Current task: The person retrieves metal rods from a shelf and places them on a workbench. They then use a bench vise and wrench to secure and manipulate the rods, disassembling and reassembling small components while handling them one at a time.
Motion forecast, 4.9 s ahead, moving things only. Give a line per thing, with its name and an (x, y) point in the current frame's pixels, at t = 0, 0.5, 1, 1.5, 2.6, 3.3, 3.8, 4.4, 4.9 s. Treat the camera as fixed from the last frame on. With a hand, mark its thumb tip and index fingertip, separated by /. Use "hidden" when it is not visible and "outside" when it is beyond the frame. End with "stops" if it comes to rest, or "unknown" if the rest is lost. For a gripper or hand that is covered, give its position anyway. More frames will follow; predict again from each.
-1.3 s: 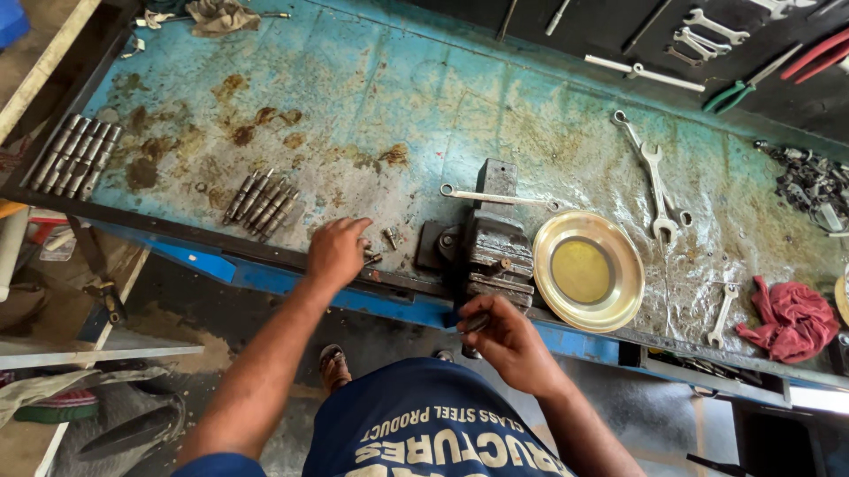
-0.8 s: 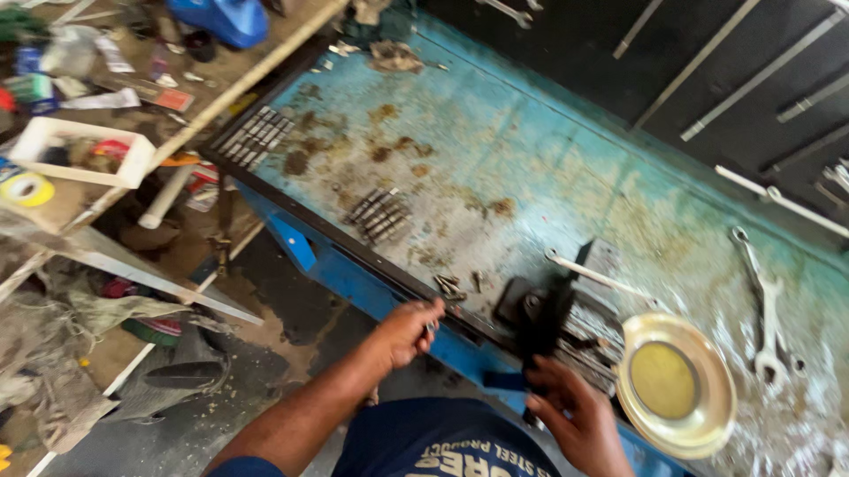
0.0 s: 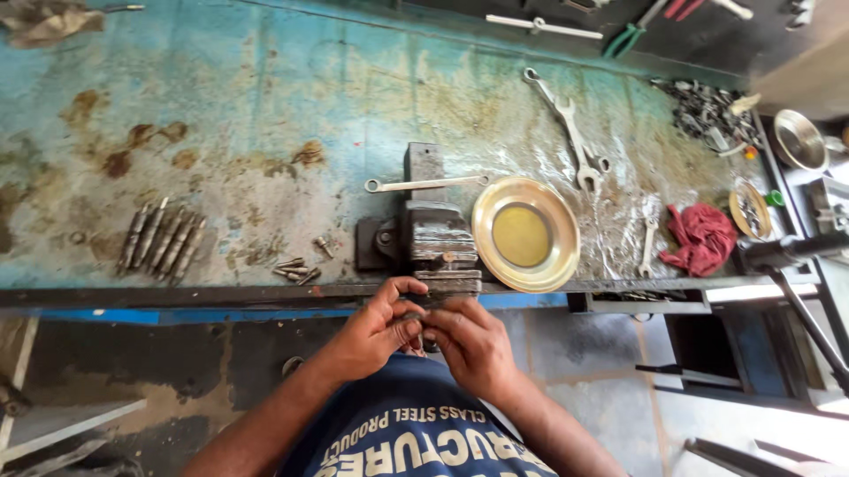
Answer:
metal injector rod: (448, 258) (448, 258) (448, 258) (439, 260) (12, 227) outside hidden hidden hidden
metal injector rod: (134, 236) (134, 236) (134, 236) (134, 236) (134, 236) (136, 224) (261, 216) (415, 238) (435, 257)
bench vise handle: hidden (431, 345) (431, 345) (433, 340) (479, 332) (466, 338) (410, 346) stops
dark metal cap nut: (424, 322) (439, 287) (453, 251) (450, 252) (16, 216) outside hidden hidden hidden
left hand: (418, 322)/(424, 292) (458, 277)/(443, 245) (425, 240)/(424, 220) (439, 273)/(428, 243) (18, 222)/outside (167, 226)/(140, 228) (252, 204)/(254, 191) (411, 251)/(418, 227) (428, 274)/(432, 253)
right hand: (427, 335)/(426, 311) (470, 262)/(450, 246) (474, 247)/(485, 222) (435, 334)/(431, 313) (492, 356)/(497, 302) (467, 367)/(476, 317) unknown

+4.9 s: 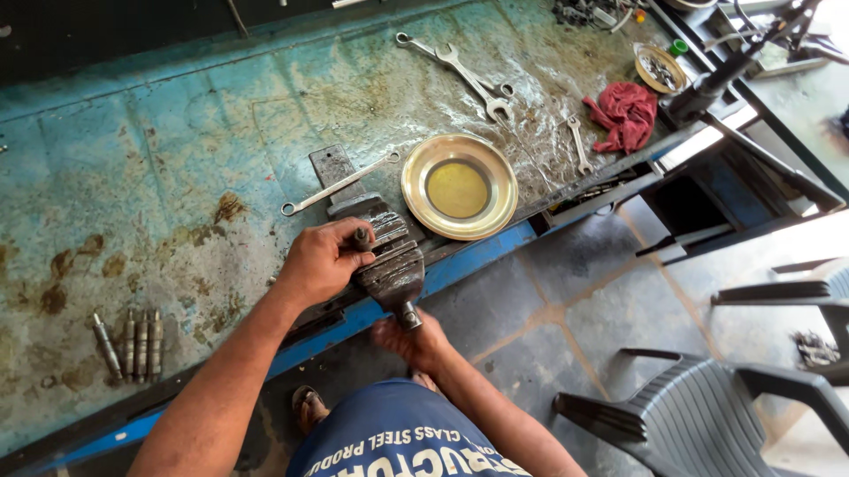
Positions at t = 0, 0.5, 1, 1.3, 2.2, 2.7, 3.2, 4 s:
silver ring wrench: (341, 184) (341, 184) (341, 184) (341, 184) (401, 191) (424, 244) (424, 236) (331, 179)
bench vise handle: (405, 325) (468, 287) (400, 322) (388, 311) (403, 324) stops
left hand: (375, 258)/(369, 238) (379, 262)/(378, 238) (381, 260)/(375, 230) (338, 245)/(328, 227) (345, 197)/(339, 211) (367, 204)/(394, 216) (365, 223)/(385, 218) (379, 232)/(378, 213)
right hand: (408, 296)/(391, 306) (438, 302)/(442, 285) (391, 351)/(401, 327) (355, 314)/(368, 314) (404, 255)/(423, 220) (453, 262)/(438, 243) (436, 236)/(439, 227) (322, 185)/(318, 177)

